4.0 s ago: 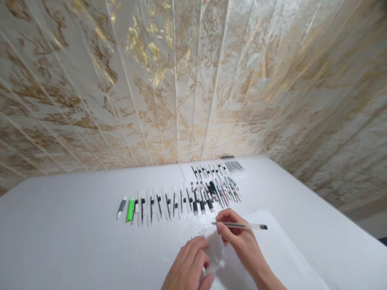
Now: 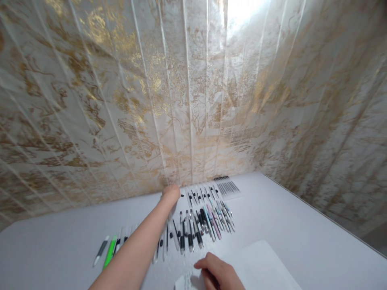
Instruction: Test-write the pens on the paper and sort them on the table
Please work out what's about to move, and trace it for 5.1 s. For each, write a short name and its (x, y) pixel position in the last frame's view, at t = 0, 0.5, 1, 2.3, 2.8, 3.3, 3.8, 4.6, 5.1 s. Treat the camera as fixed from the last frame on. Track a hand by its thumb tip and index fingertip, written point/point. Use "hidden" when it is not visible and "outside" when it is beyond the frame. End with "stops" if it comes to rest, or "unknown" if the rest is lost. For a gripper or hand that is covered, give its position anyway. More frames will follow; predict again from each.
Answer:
clear gel pen with black end: hidden (180, 194) (179, 191) (175, 261) (164, 255) (180, 268) (182, 271) (176, 268) (178, 267)
left hand: (182, 189)/(180, 186) (185, 196)/(183, 191) (186, 195)/(185, 197) (188, 263)/(189, 265) (174, 246)/(179, 237) (187, 266)/(187, 275) (185, 272)/(186, 273) (174, 268)/(180, 264) (173, 268)/(180, 261)
right hand: (205, 273)/(196, 271) (204, 275)/(196, 273) (209, 258)/(203, 251) (196, 244)/(192, 227) (189, 256)/(186, 265) (201, 252)/(194, 259) (201, 255)/(193, 266) (187, 248)/(196, 264) (184, 243)/(199, 265)

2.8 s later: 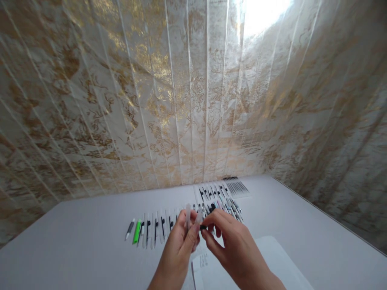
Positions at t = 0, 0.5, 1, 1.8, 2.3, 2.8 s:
clear gel pen with black end: (193, 224) (206, 232) (207, 236) (202, 234) stops
left hand: (200, 219)/(200, 217) (208, 237)/(208, 244) (206, 243)/(206, 244) (196, 240)/(201, 238) stops
right hand: (210, 229)/(209, 234) (221, 225)/(216, 229) (221, 228)/(215, 235) (209, 223)/(215, 237) (206, 221)/(217, 239) (207, 225)/(214, 239)

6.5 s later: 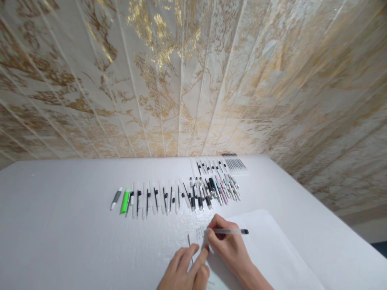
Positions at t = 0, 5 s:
clear gel pen with black end: (199, 168) (189, 159)
left hand: (198, 270)/(201, 271) (197, 165)/(195, 161)
right hand: (209, 232)/(212, 238) (245, 215)/(233, 210)

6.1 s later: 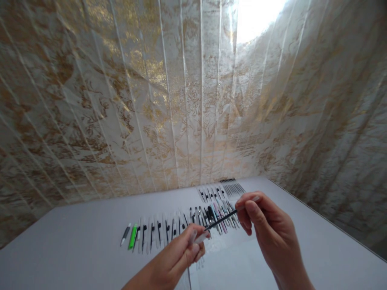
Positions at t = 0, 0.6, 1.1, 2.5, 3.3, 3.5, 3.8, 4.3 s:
clear gel pen with black end: (200, 238) (197, 233) (188, 250) (196, 243) (194, 239) (195, 238) (193, 237) (193, 235)
left hand: (200, 243)/(207, 240) (201, 237)/(207, 237) (195, 222)/(199, 219) (200, 242)/(207, 250) (192, 242)/(198, 250) (192, 242)/(199, 248) (190, 242)/(197, 247) (188, 244)/(198, 245)
right hand: (248, 200)/(239, 208) (207, 226)/(200, 214) (196, 231)/(194, 235) (195, 229)/(204, 248) (196, 232)/(205, 247) (196, 232)/(202, 244) (196, 229)/(204, 248) (193, 230)/(198, 245)

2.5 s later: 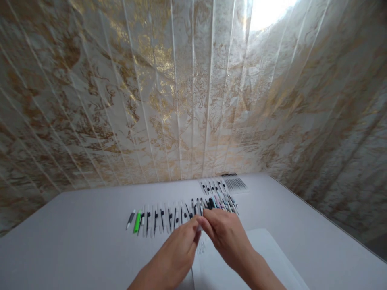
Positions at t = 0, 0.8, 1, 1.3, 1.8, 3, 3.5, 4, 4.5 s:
clear gel pen with black end: (199, 228) (197, 225) (198, 224) (196, 223) (195, 222) (227, 244) stops
left hand: (203, 227)/(209, 234) (195, 227)/(200, 234) (195, 227)/(201, 233) (192, 227)/(199, 232) (191, 229)/(200, 231) (201, 283)/(203, 289) stops
right hand: (199, 215)/(207, 232) (199, 218)/(207, 232) (200, 218)/(205, 229) (199, 216)/(206, 233) (196, 216)/(200, 230) (209, 248)/(213, 252) (209, 250)/(212, 256) stops

